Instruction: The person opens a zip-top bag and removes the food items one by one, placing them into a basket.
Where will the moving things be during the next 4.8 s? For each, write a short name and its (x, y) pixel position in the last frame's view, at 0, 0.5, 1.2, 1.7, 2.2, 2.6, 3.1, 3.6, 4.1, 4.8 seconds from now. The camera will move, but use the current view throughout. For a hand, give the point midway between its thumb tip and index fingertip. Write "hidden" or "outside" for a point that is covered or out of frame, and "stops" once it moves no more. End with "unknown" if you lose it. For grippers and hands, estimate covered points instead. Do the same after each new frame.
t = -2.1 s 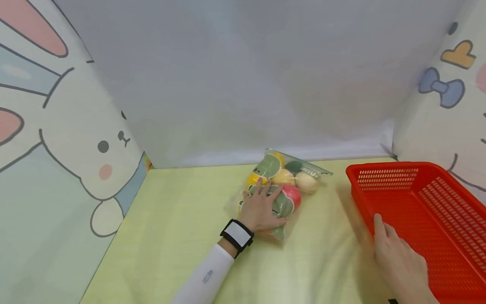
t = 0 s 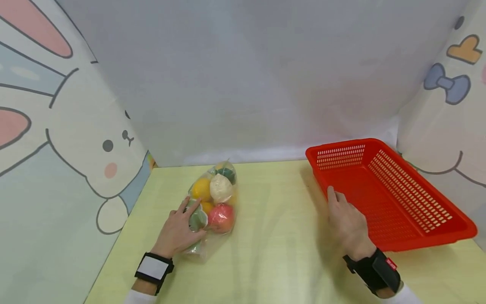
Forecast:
clear zip-top bag with green cartoon print: (211, 208) (212, 209) (213, 206) (216, 203) (231, 199) (242, 198) (242, 201) (240, 200) (240, 198) (249, 197)
dark green lime: (226, 174) (227, 175) (233, 176) (237, 179) (260, 189) (267, 200) (269, 207) (269, 209) (263, 203) (262, 200)
cream-white pear: (221, 188) (221, 190) (229, 191) (237, 193) (248, 203) (248, 210) (251, 222) hidden hidden (243, 214)
round yellow-orange citrus fruit: hidden hidden (218, 182) (227, 178) (254, 179) (267, 186) (272, 190) (272, 191) (269, 190) (278, 193)
yellow-pink peach: hidden hidden hidden (225, 199) (236, 197) (245, 196) (247, 201) (246, 202) (242, 200) hidden
left hand: (207, 213) (206, 215) (212, 227) (213, 225) (218, 205) (222, 194) (233, 204) (275, 241) (261, 227) (239, 204)
right hand: (331, 205) (327, 202) (253, 173) (252, 180) (268, 205) (266, 224) (276, 222) (287, 209) (289, 205) (288, 199)

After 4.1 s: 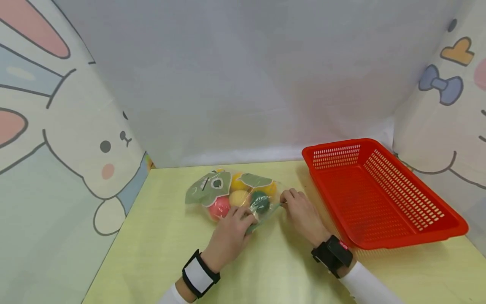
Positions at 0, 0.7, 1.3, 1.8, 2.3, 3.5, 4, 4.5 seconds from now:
clear zip-top bag with green cartoon print: (237, 198) (246, 196) (250, 203) (254, 201) (250, 198) (249, 204) (235, 201) (237, 202)
dark green lime: (260, 203) (258, 199) (259, 205) (260, 207) (263, 206) (248, 203) (232, 201) (232, 203)
round yellow-orange citrus fruit: (266, 189) (274, 192) (278, 206) (277, 212) hidden (269, 206) (273, 209) (276, 213)
left hand: (258, 226) (236, 203) (227, 197) (242, 198) (259, 195) (248, 189) (286, 197) (286, 197)
right hand: (285, 204) (284, 198) (274, 191) (271, 189) (268, 189) (292, 198) stops

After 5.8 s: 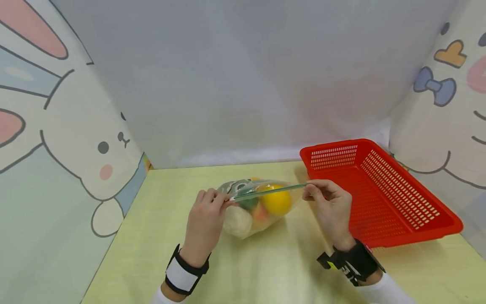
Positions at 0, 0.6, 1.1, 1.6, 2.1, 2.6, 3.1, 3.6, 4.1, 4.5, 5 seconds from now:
clear zip-top bag with green cartoon print: (254, 205) (256, 205) (259, 206) (264, 208) (263, 211) (265, 213) (263, 213) (264, 211) (264, 212) (262, 211) (268, 213)
dark green lime: (248, 199) (252, 198) (257, 198) (255, 203) (253, 208) (254, 208) (254, 208) (253, 209) (254, 210) (274, 220) (319, 171)
cream-white pear: (238, 222) (239, 220) (248, 225) (249, 231) (250, 234) stops
round yellow-orange citrus fruit: (277, 200) (281, 199) (286, 199) (285, 199) (286, 201) (287, 212) stops
yellow-pink peach: (260, 215) (265, 215) (273, 217) (268, 216) (265, 215) (261, 220) stops
left hand: (236, 202) (222, 206) (233, 216) (252, 211) (251, 206) (249, 195) stops
right hand: (311, 184) (316, 181) (320, 178) (316, 180) (314, 182) (312, 198) (272, 215) (252, 208) (254, 208) (275, 222) (318, 176)

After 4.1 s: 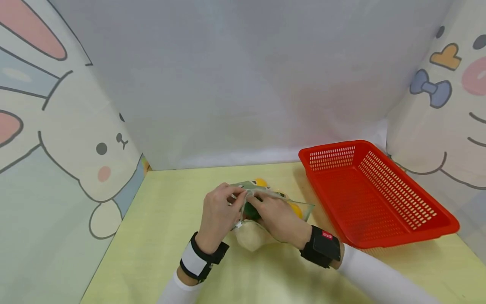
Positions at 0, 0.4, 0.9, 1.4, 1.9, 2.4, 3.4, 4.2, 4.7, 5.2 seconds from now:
dark green lime: (254, 210) (274, 221) (318, 171) (320, 168) (318, 171) stops
cream-white pear: (251, 236) (251, 236) (251, 236) (251, 236) (251, 236) (251, 236) (251, 236) (262, 230) (271, 226) (301, 182)
right hand: (253, 209) (274, 222) (317, 176) (324, 173) (320, 172) (310, 168) (254, 225) (252, 227) (274, 228) (302, 185)

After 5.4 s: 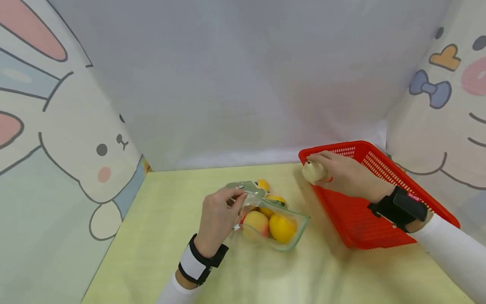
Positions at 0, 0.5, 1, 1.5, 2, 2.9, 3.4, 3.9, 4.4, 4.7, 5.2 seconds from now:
cream-white pear: (314, 171) (336, 165) (339, 168) (337, 169) (341, 169) stops
round yellow-orange citrus fruit: (283, 227) (283, 227) (283, 227) (283, 227) (283, 227) hidden hidden (278, 230) (289, 232) (314, 211) (336, 181)
right hand: (315, 173) (334, 162) (338, 168) (335, 166) (319, 182) (271, 228) (277, 229) (279, 227) (288, 234) (311, 213) (336, 183)

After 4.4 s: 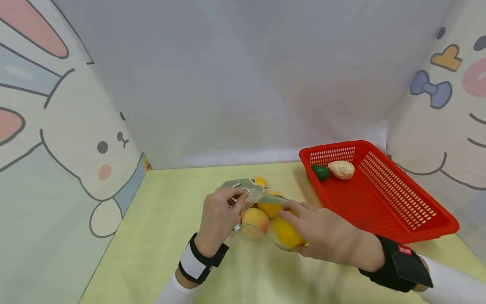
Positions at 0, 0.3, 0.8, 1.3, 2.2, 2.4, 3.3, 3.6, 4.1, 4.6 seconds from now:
round yellow-orange citrus fruit: (290, 231) (314, 209) (337, 180) (330, 185) stops
right hand: (288, 233) (311, 212) (336, 183) (329, 189) (324, 178) (304, 188) (261, 225) (251, 221) (254, 225) (264, 221)

